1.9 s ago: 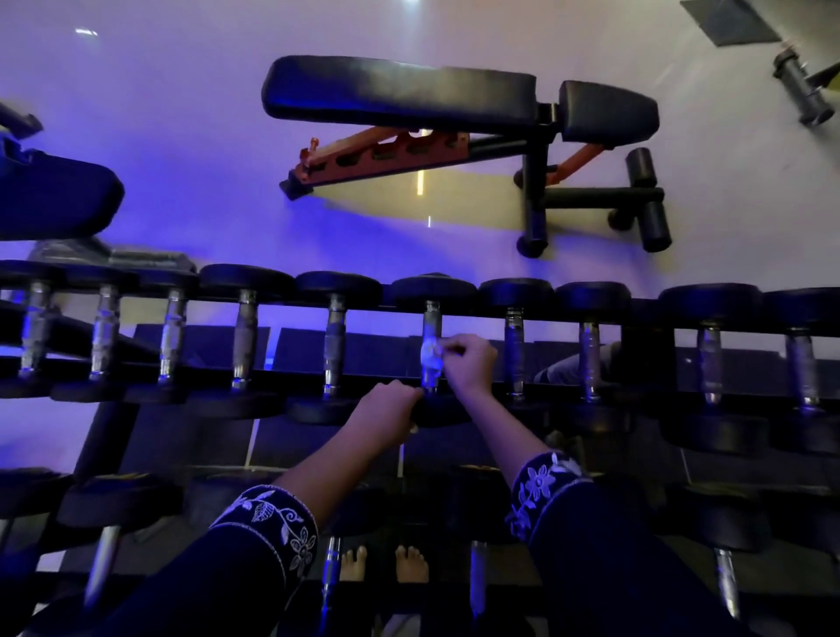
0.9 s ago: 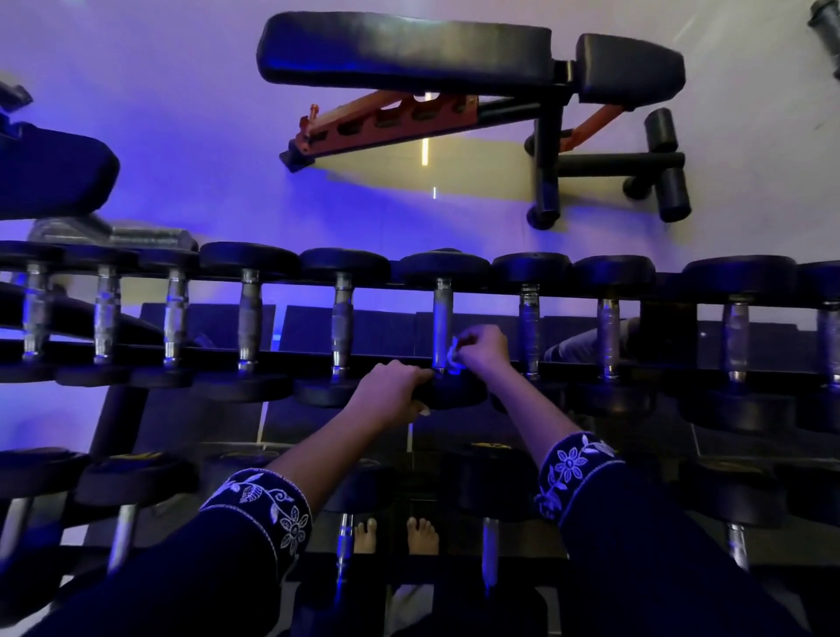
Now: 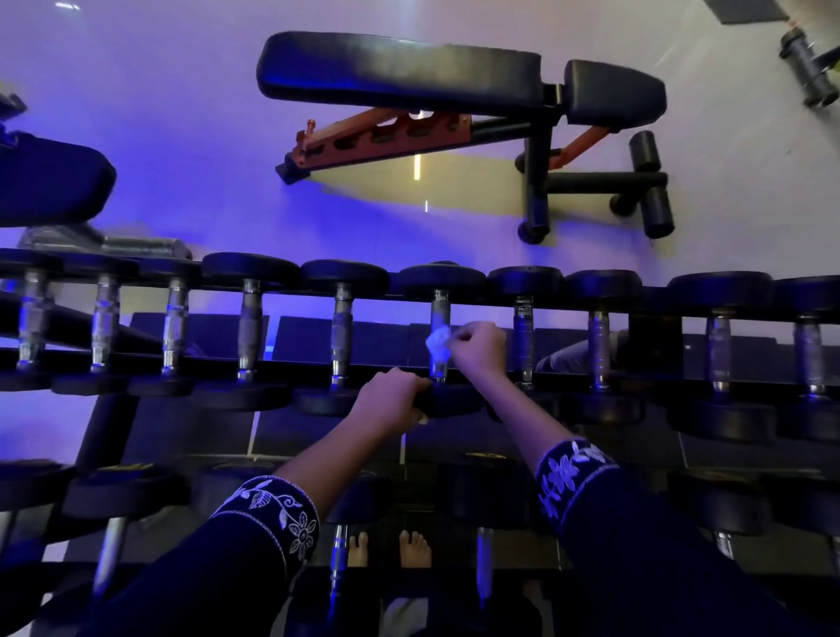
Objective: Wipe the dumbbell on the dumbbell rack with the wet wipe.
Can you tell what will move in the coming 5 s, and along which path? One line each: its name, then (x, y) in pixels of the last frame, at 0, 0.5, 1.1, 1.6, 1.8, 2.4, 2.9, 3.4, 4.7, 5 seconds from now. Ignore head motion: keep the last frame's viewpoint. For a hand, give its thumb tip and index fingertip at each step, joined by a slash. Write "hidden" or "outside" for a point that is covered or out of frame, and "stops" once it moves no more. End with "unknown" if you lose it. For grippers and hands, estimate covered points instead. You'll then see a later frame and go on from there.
white wet wipe: (438, 343) (434, 356) (425, 331) (424, 339) (433, 319) (456, 347) (455, 343) (445, 369) (422, 318) (414, 356)
right hand: (452, 342)/(449, 344) (435, 358)/(445, 357) (431, 327)/(438, 327) (436, 345)/(435, 342) (442, 322)/(437, 310) (461, 357)/(453, 342) (460, 353)/(453, 339) (444, 366)/(448, 362) (438, 314)/(440, 314) (429, 355)/(425, 354)

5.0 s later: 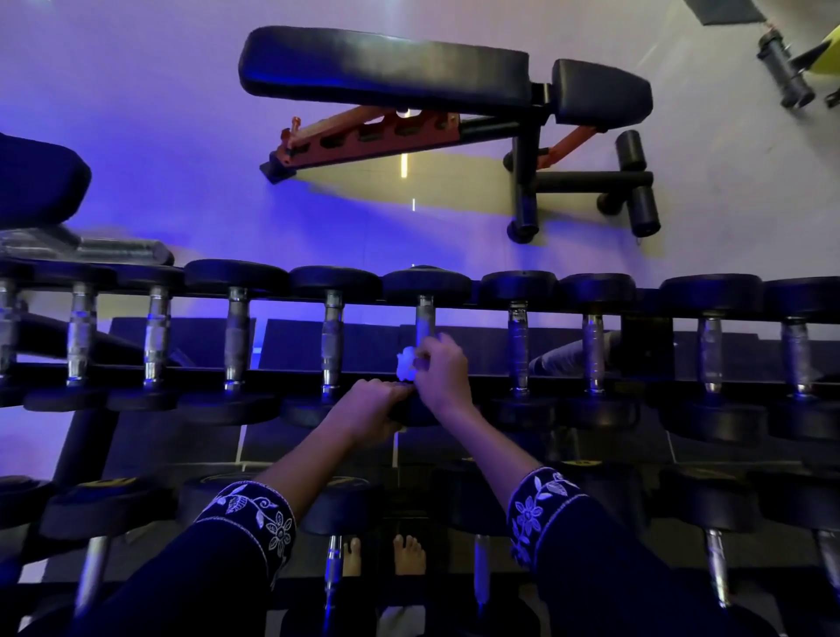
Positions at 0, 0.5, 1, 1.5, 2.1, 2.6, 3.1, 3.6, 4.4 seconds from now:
white wet wipe: (407, 364) (437, 352) (430, 349) (423, 343) (481, 365) (528, 355) (515, 372) (516, 365) (519, 343)
left hand: (402, 420)/(414, 387) (404, 417)/(419, 379) (402, 423)/(418, 382) (401, 420)/(419, 381) (450, 424)/(450, 390) (513, 430)/(516, 409) (518, 432)/(510, 406) (520, 434)/(511, 405) (527, 439)/(513, 405)
right hand: (423, 362)/(419, 362) (447, 349)/(444, 342) (438, 351)/(435, 346) (432, 341)/(426, 338) (480, 367)/(485, 361) (536, 359)/(528, 347) (530, 377)/(521, 373) (526, 369)/(522, 365) (530, 345)/(523, 342)

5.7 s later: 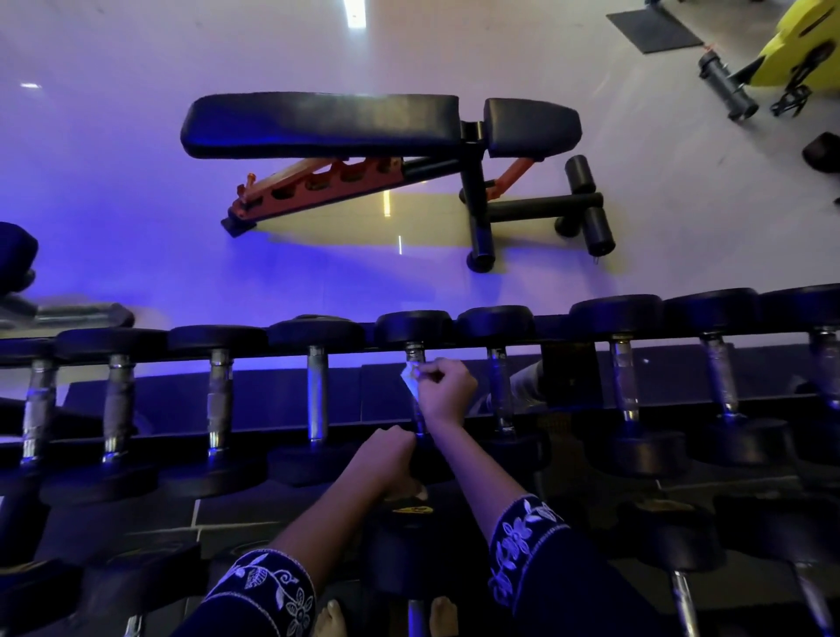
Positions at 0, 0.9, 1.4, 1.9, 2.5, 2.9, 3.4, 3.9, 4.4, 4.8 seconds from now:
white wet wipe: (411, 380) (426, 425) (422, 430) (404, 409) (401, 389) (408, 425) (415, 428) (420, 426) (421, 399) (501, 394)
left hand: (423, 492)/(407, 449) (424, 492)/(412, 446) (425, 490)/(411, 451) (413, 493)/(412, 451) (410, 490)/(415, 448) (411, 488)/(414, 447) (413, 487)/(415, 441) (412, 487)/(415, 432) (413, 489)/(414, 430) (466, 484)/(460, 438)
right hand: (425, 380)/(419, 372) (430, 419)/(429, 413) (434, 430)/(427, 426) (420, 429)/(420, 429) (409, 386)/(413, 390) (409, 420)/(409, 419) (419, 426)/(414, 420) (431, 430)/(425, 424) (438, 407)/(424, 403) (509, 398)/(507, 379)

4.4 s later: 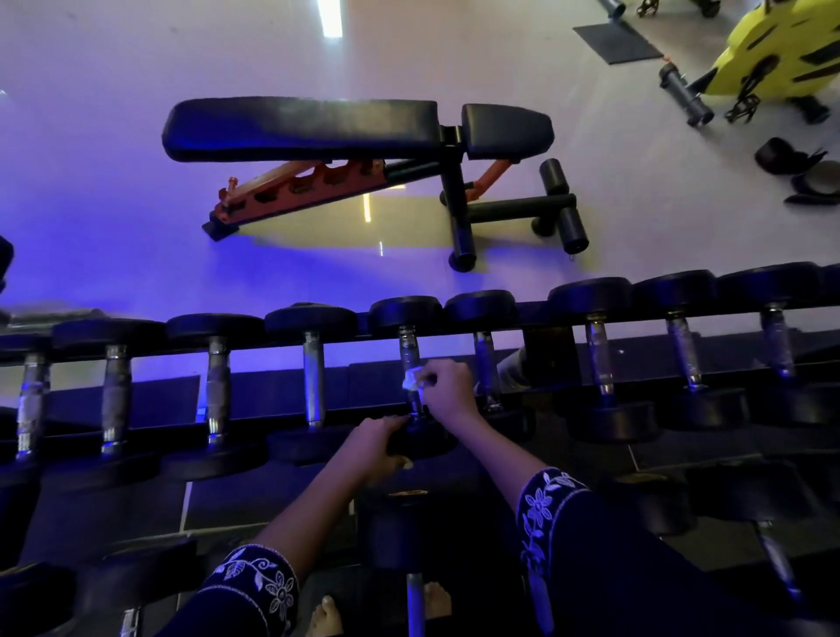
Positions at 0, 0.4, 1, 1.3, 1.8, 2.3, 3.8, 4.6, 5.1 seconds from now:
white wet wipe: (413, 380) (488, 371) (492, 387) (484, 345) (489, 347) (487, 346) (486, 371) (490, 373) (498, 381)
left hand: (409, 463)/(408, 409) (459, 454)/(452, 412) (490, 437)/(481, 400) stops
right hand: (429, 386)/(417, 383) (496, 374)/(493, 357) (493, 389)/(494, 387) (493, 347)/(486, 341) (492, 353)/(495, 352) (489, 352)/(486, 353) (497, 374)/(489, 373) (499, 374)/(494, 371) (494, 386)/(496, 373)

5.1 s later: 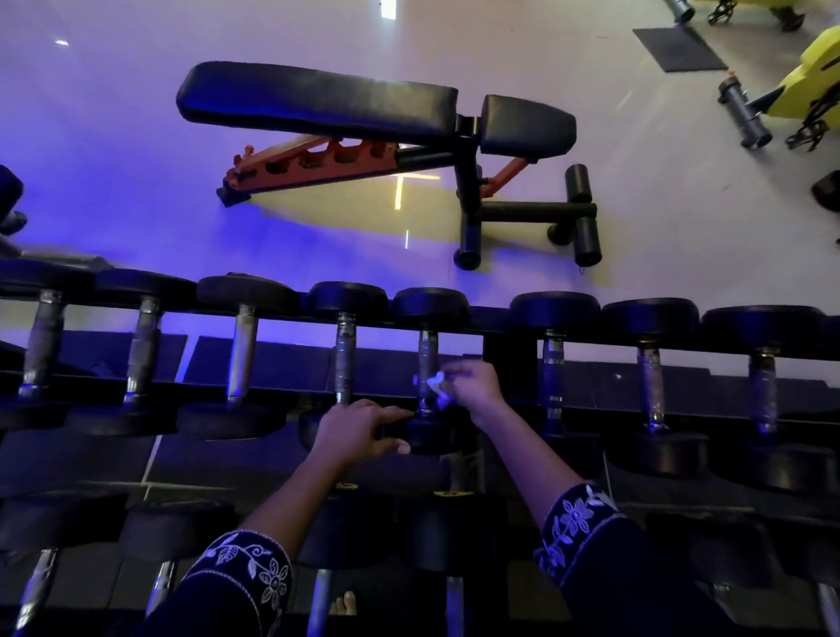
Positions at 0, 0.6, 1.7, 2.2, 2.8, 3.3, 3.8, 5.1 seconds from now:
white wet wipe: (437, 386) (436, 354) (418, 357) (439, 340) (435, 369) (430, 375) (439, 380) (430, 354)
left hand: (410, 442)/(411, 402) (411, 440)/(412, 400) (409, 442)/(411, 400) (410, 443)/(412, 401) (412, 484)/(424, 431) (409, 447)/(425, 408) (408, 447)/(420, 402) (416, 442)/(425, 393)
right hand: (432, 390)/(438, 377) (438, 354)/(444, 348) (426, 372)/(424, 380) (446, 346)/(441, 341) (435, 357)/(423, 380) (434, 358)/(424, 372) (442, 381)/(432, 380) (433, 351)/(433, 346)

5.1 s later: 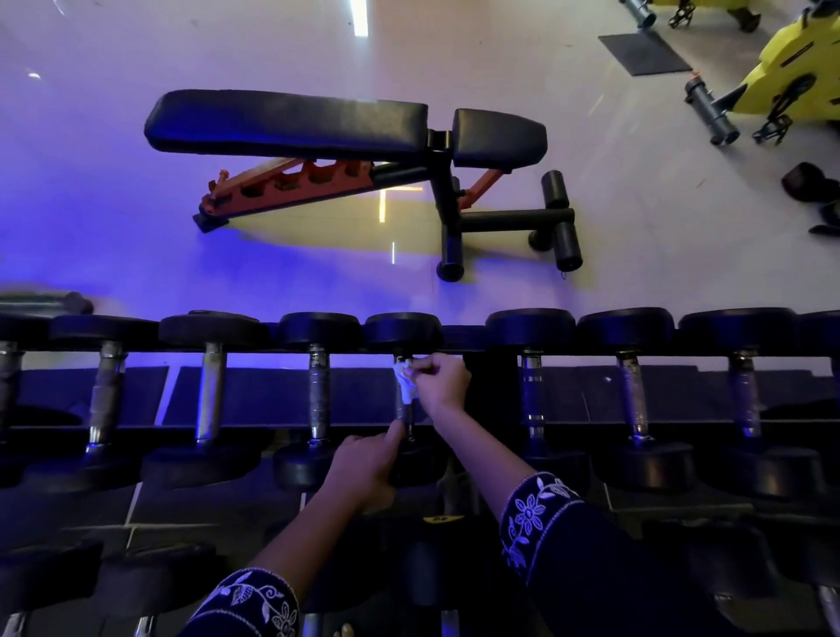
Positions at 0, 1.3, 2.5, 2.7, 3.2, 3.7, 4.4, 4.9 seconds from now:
white wet wipe: (406, 380) (440, 427) (527, 403) (526, 403) (527, 404) (531, 394) (531, 378) (536, 383)
left hand: (396, 473)/(403, 421) (404, 483)/(404, 434) (572, 471)/(510, 432) (569, 470)/(508, 431) (566, 478)/(520, 432) (575, 476)/(516, 433) stops
right hand: (409, 377)/(408, 372) (441, 423)/(451, 419) (537, 405)/(535, 404) (535, 404)/(534, 402) (536, 405)/(535, 405) (547, 394)/(541, 393) (539, 379)/(539, 379) (541, 384)/(546, 386)

